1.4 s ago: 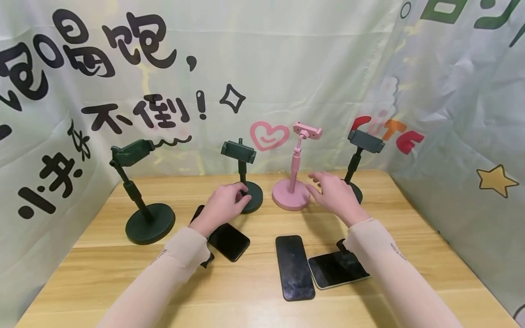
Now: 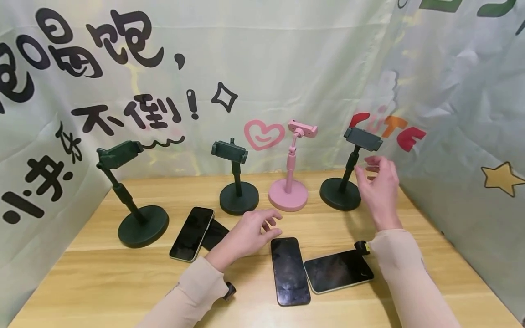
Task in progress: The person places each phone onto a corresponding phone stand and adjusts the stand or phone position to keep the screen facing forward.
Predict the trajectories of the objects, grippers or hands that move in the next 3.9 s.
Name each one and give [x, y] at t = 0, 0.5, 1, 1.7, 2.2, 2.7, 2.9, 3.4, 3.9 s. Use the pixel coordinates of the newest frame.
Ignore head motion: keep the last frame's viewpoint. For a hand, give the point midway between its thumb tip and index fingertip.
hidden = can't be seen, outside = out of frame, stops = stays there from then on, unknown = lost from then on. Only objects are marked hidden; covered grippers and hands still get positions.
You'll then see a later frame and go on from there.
dark green phone stand: [350, 166] [350, 167] [349, 172] [343, 187] [331, 197] [314, 204] [306, 205] [279, 208] [269, 209]
dark phone with smudged screen: [290, 272] [290, 272] [290, 272] [290, 272] [290, 272] [288, 273] [283, 275] [269, 278] [264, 279]
left hand: [286, 226] [285, 230] [284, 226] [284, 221] [285, 221] [288, 221] [288, 222] [282, 221] [273, 224]
right hand: [366, 162] [360, 155] [355, 160] [348, 174] [334, 185] [317, 189] [309, 192] [281, 194] [269, 196]

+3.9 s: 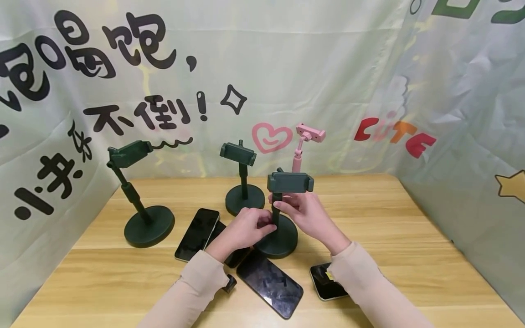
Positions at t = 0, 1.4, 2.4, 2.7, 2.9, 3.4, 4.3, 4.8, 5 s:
black phone with silver edge: [326, 282] [326, 282] [326, 282] [326, 282] [326, 282] [349, 266] [353, 270] [348, 263] [347, 261]
dark phone with smudged screen: [270, 283] [285, 296] stops
left hand: [280, 228] [280, 226] [279, 207] [278, 203] [276, 202] [293, 237] [316, 280] [318, 283] [319, 284]
right hand: [276, 199] [286, 203] [337, 234] [351, 255] [359, 264] [375, 285] [373, 281] [370, 266] [364, 259]

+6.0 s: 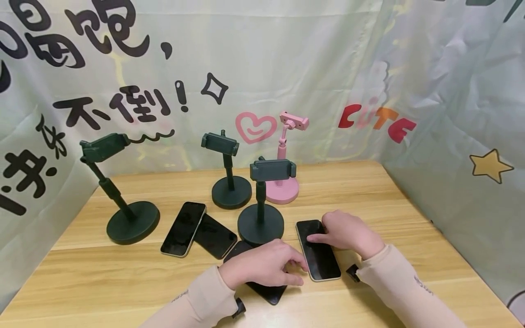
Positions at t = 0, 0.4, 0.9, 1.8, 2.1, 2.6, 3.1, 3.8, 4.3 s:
black phone with silver edge: [317, 251] [316, 250] [315, 248] [318, 245] [321, 242] [327, 239] [326, 231] [328, 213] [332, 200]
left hand: [310, 280] [304, 270] [282, 240] [266, 230] [265, 225] [258, 220] [250, 214] [245, 204] [239, 187]
right hand: [323, 242] [316, 245] [313, 242] [308, 238] [312, 232] [317, 222] [319, 212] [329, 194] [330, 188]

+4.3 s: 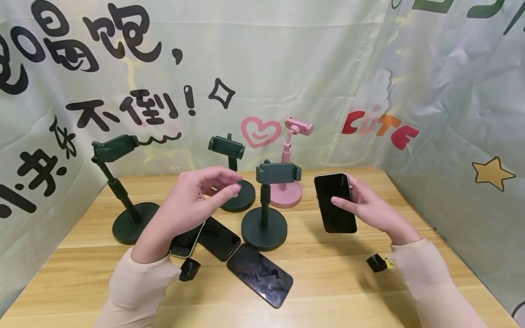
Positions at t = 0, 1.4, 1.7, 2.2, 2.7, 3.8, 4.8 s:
black phone with silver edge: [336, 203] [346, 162] [352, 151] [350, 137] [346, 123] [322, 126] [311, 130]
left hand: [245, 188] [269, 174] [271, 175] [270, 176] stops
right hand: [334, 192] [353, 145] [360, 132] [362, 120] [361, 106] [338, 110] [321, 120]

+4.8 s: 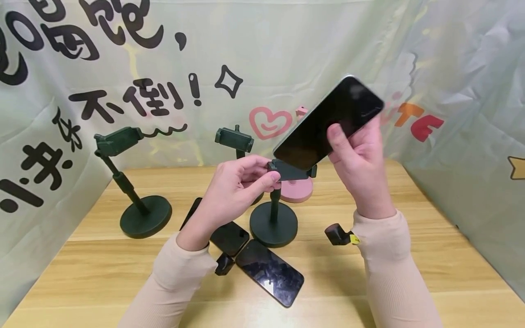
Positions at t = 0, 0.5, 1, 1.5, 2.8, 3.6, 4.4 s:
black phone with silver edge: [329, 123] [312, 120] [309, 119] [308, 120] [299, 131] [293, 157] [296, 158]
right hand: [341, 112] [318, 102] [316, 99] [313, 104] [300, 119] [293, 141] [306, 134]

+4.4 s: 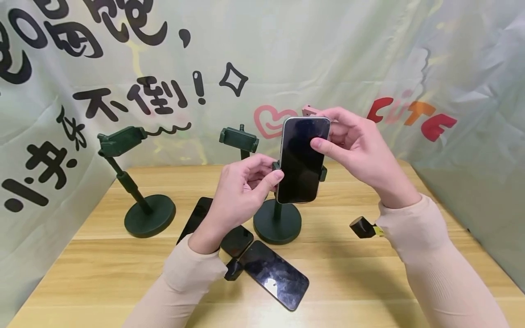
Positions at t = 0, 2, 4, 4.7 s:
dark green phone stand: [278, 206] [282, 208] hidden [356, 182]
black phone with silver edge: [303, 159] [298, 158] hidden [392, 143]
left hand: [286, 172] [284, 165] [291, 174] [281, 188]
right hand: [314, 135] [295, 186] unknown

